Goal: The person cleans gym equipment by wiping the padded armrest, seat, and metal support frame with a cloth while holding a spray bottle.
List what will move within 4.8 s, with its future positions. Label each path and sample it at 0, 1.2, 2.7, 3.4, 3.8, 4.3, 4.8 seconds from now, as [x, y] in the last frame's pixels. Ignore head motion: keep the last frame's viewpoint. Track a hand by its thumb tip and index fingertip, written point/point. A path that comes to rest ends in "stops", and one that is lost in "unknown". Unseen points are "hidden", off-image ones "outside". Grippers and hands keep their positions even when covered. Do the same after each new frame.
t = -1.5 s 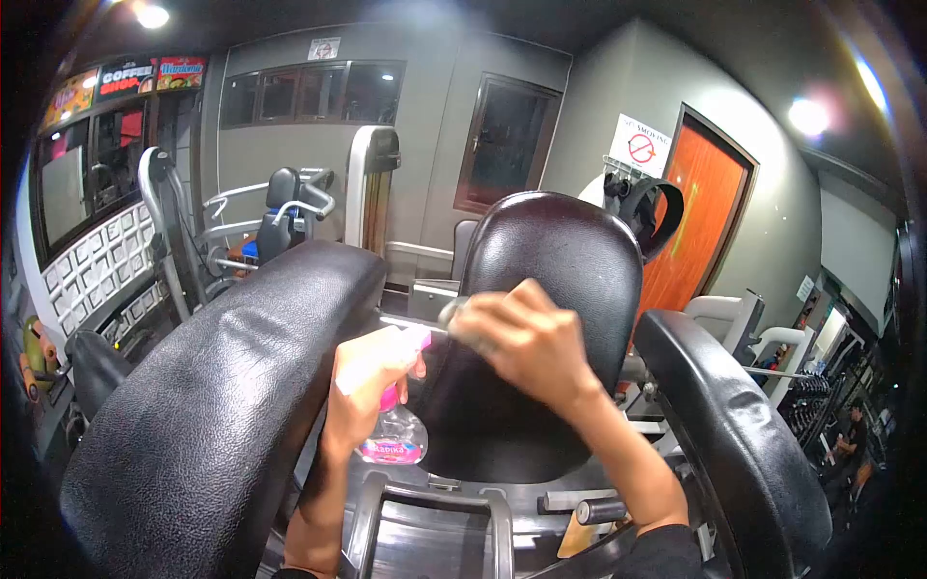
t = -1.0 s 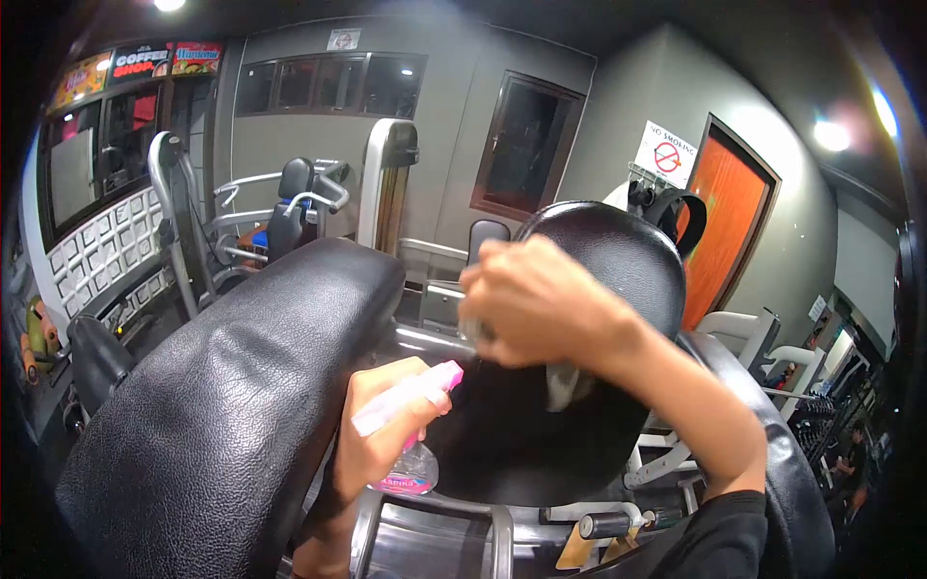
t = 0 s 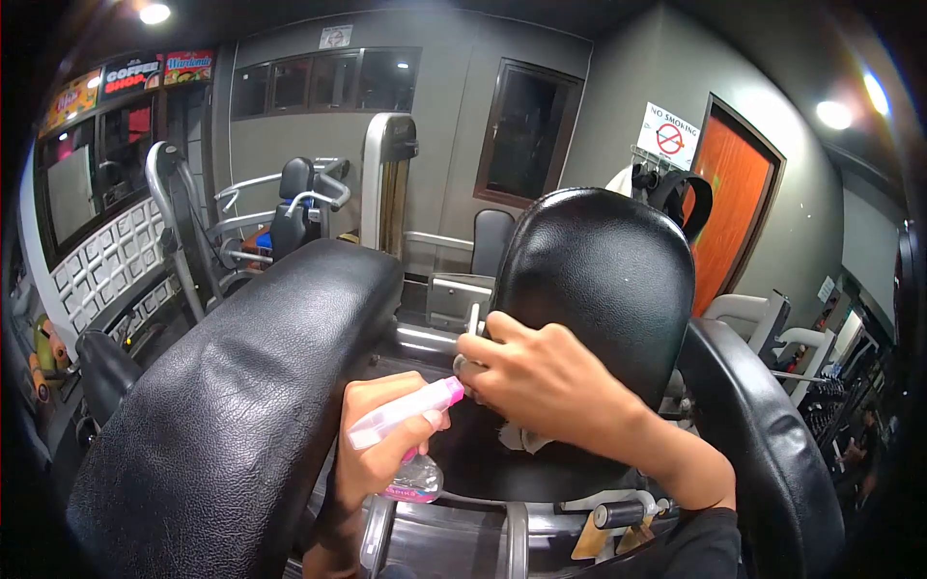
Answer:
clear spray bottle with pink nozzle: [408, 441] [412, 436] [546, 457] stops
gray cleaning cloth: [507, 417] [595, 398] [653, 409] [645, 422] [647, 400] [632, 453] [600, 461]
left hand: [433, 416]/[438, 419] [415, 394]/[432, 398] [571, 430]/[551, 434] [565, 420]/[556, 423] [567, 421]/[555, 427] [569, 425]/[557, 429] [571, 429]/[561, 432]
right hand: [493, 381]/[490, 373] [601, 393]/[602, 371] [640, 416]/[658, 394] [645, 407]/[642, 397] [651, 375]/[645, 365] [629, 440]/[632, 429] [591, 473]/[604, 453]

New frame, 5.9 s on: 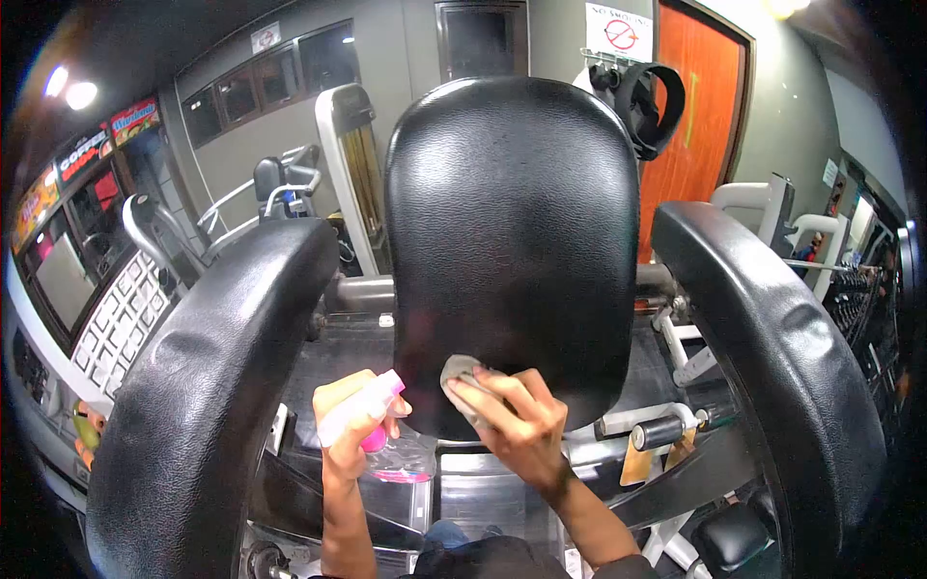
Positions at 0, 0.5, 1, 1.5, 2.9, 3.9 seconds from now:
clear spray bottle with pink nozzle: [381, 430] [340, 452] [328, 465] [326, 456] [320, 455] [361, 472]
gray cleaning cloth: [463, 385] [418, 389] [404, 392] [378, 373] [394, 401] [462, 431]
left hand: [376, 406]/[402, 400] [338, 436]/[357, 428] [338, 458]/[348, 441] [341, 445]/[345, 434] [321, 440]/[338, 434] [368, 459]/[382, 449]
right hand: [478, 404]/[458, 381] [440, 408]/[423, 396] [425, 400]/[422, 395] [382, 357]/[389, 355] [417, 404]/[422, 403] [479, 441]/[451, 431]

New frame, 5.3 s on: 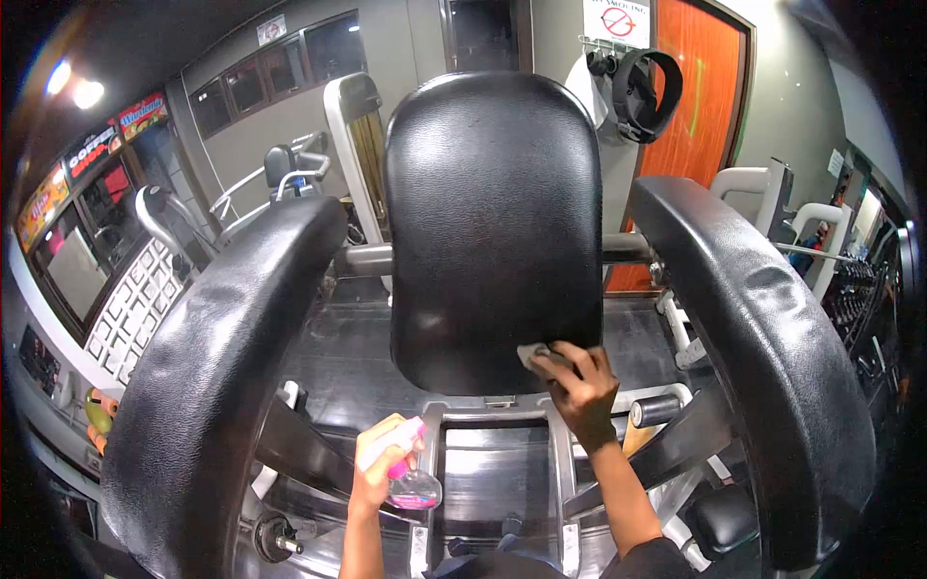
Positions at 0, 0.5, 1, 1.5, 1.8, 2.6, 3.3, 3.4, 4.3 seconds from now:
clear spray bottle with pink nozzle: [404, 466] [470, 436] [496, 433] [513, 419] [517, 406] [523, 425] [501, 447] [500, 447] [474, 458]
gray cleaning cloth: [539, 358] [553, 374] [571, 380] [595, 373] [599, 354] [602, 354] [585, 371] [582, 372] [546, 419]
left hand: [405, 446]/[421, 437] [475, 421]/[479, 414] [501, 414]/[506, 411] [519, 402]/[521, 402] [526, 390]/[523, 391] [537, 411]/[534, 410] [509, 433]/[509, 429] [507, 435]/[509, 430] [473, 441]/[481, 431]
right hand: [549, 369]/[540, 354] [564, 384]/[551, 367] [573, 393]/[567, 372] [590, 365]/[601, 344] [593, 331]/[595, 320] [596, 330]/[594, 328] [575, 366]/[591, 357] [570, 372]/[582, 362] [571, 386]/[572, 375]

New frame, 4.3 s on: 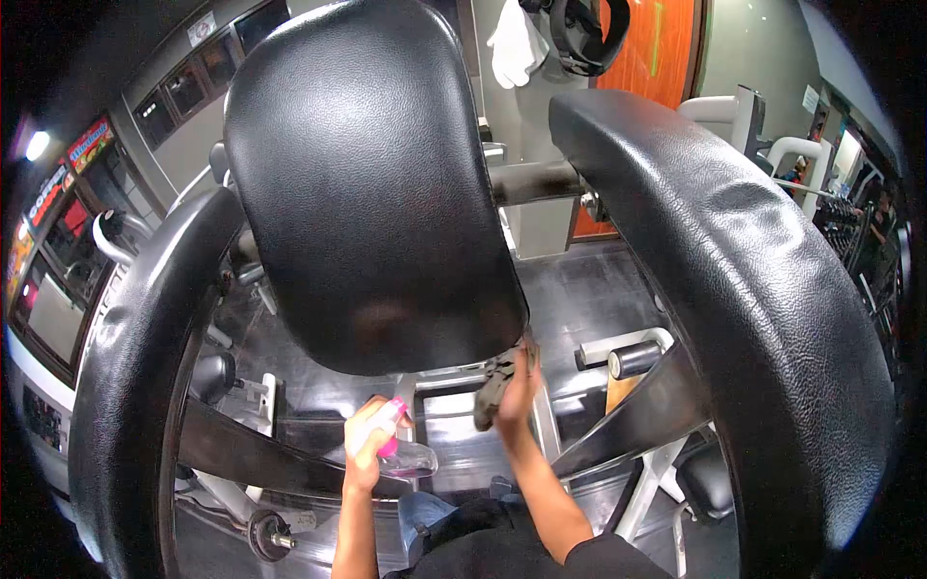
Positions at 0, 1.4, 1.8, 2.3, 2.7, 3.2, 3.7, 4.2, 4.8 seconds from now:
clear spray bottle with pink nozzle: [395, 446] [319, 462] [301, 479] [298, 507] [298, 499] [314, 475] [320, 468] [341, 464] [369, 442]
gray cleaning cloth: [495, 388] [422, 402] [338, 401] [310, 395] [368, 426] [347, 374] [368, 370] [517, 357] [528, 353]
left hand: [388, 428]/[405, 414] [302, 455]/[320, 440] [281, 474]/[301, 463] [286, 500]/[302, 488] [291, 491]/[304, 480] [297, 463]/[317, 452] [306, 453]/[327, 445] [328, 444]/[349, 436] [360, 422]/[378, 420]
right hand: [518, 348]/[520, 335] [456, 360]/[434, 362] [348, 365]/[334, 365] [320, 343]/[307, 338] [374, 389]/[353, 392] [359, 389]/[332, 368] [390, 384]/[363, 368] [506, 352]/[514, 342] [513, 346]/[519, 336]

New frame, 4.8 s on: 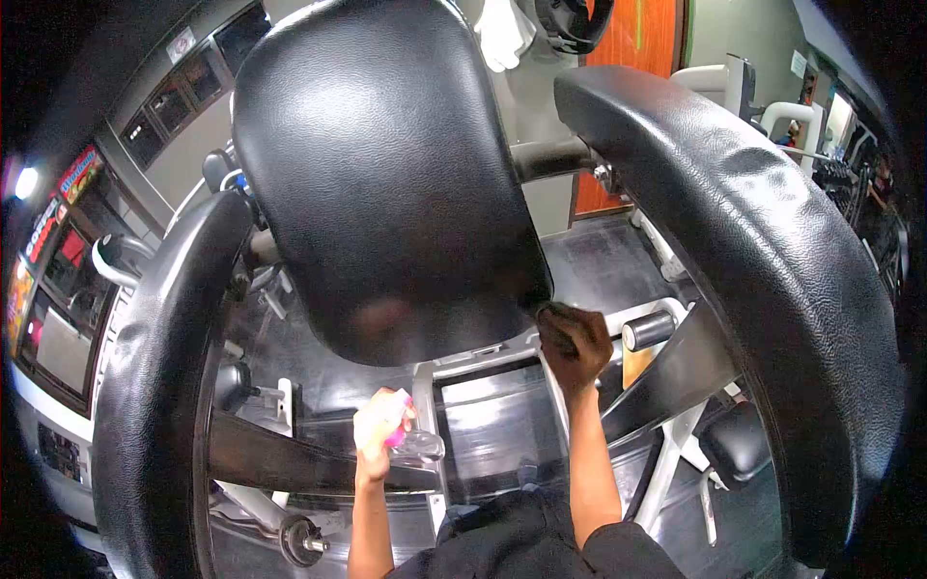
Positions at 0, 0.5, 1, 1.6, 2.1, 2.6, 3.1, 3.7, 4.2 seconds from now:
clear spray bottle with pink nozzle: [403, 433] [482, 356] [510, 266] [477, 245] [476, 253] [476, 256] [473, 257] [470, 269] [522, 239]
gray cleaning cloth: [553, 327] [530, 361] [602, 263] [522, 162] [555, 163] [572, 220] [558, 240] [560, 252] [622, 250]
left hand: [392, 413]/[410, 410] [494, 332]/[490, 321] [547, 203]/[525, 216] [505, 209]/[501, 224] [503, 219]/[499, 227] [507, 219]/[495, 237] [509, 218]/[498, 236] [503, 206]/[496, 226] [557, 136]/[546, 155]
right hand: [538, 322]/[544, 311] [517, 368]/[517, 349] [593, 263]/[612, 226] [538, 159]/[525, 145] [559, 178]/[554, 151] [571, 218]/[578, 203] [547, 202]/[537, 215] [545, 228]/[547, 204] [618, 267]/[626, 218]

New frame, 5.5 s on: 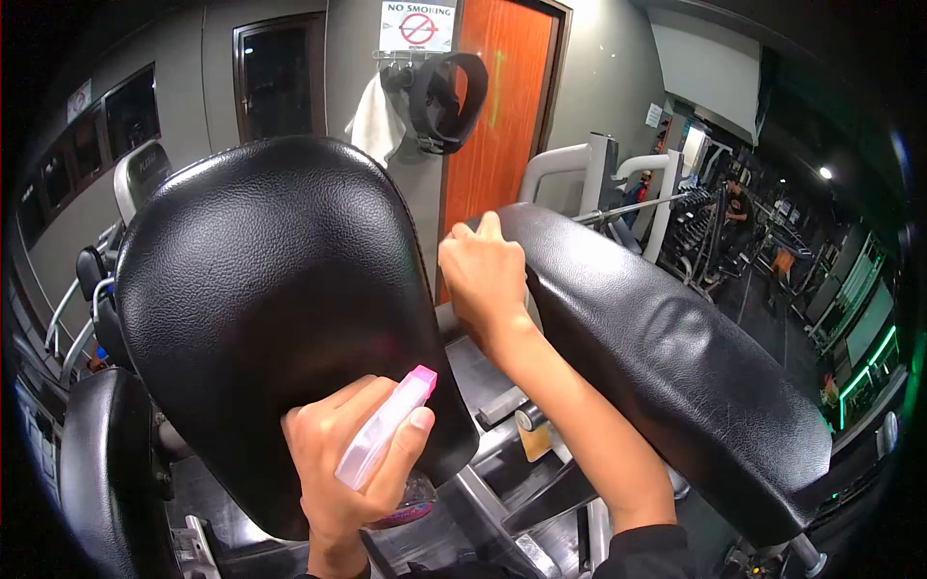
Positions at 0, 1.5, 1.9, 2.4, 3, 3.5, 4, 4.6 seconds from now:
clear spray bottle with pink nozzle: [391, 452] [401, 454] [396, 476] [401, 470] [403, 467] [398, 469] [398, 464] [487, 474]
gray cleaning cloth: hidden [495, 283] [567, 379] [511, 295] [521, 318] [597, 403] [570, 352] [595, 361]
left hand: [424, 410]/[405, 418] [431, 424]/[415, 413] [428, 449]/[418, 437] [430, 440]/[417, 435] [429, 443]/[416, 433] [424, 443]/[413, 431] [429, 438]/[413, 427] [511, 450]/[504, 450]
right hand: [463, 259]/[461, 261] [502, 276]/[500, 267] [581, 381]/[563, 367] [532, 303]/[514, 276] [533, 328]/[519, 306] [614, 427]/[594, 405] [588, 361]/[564, 329] [609, 372]/[600, 357]

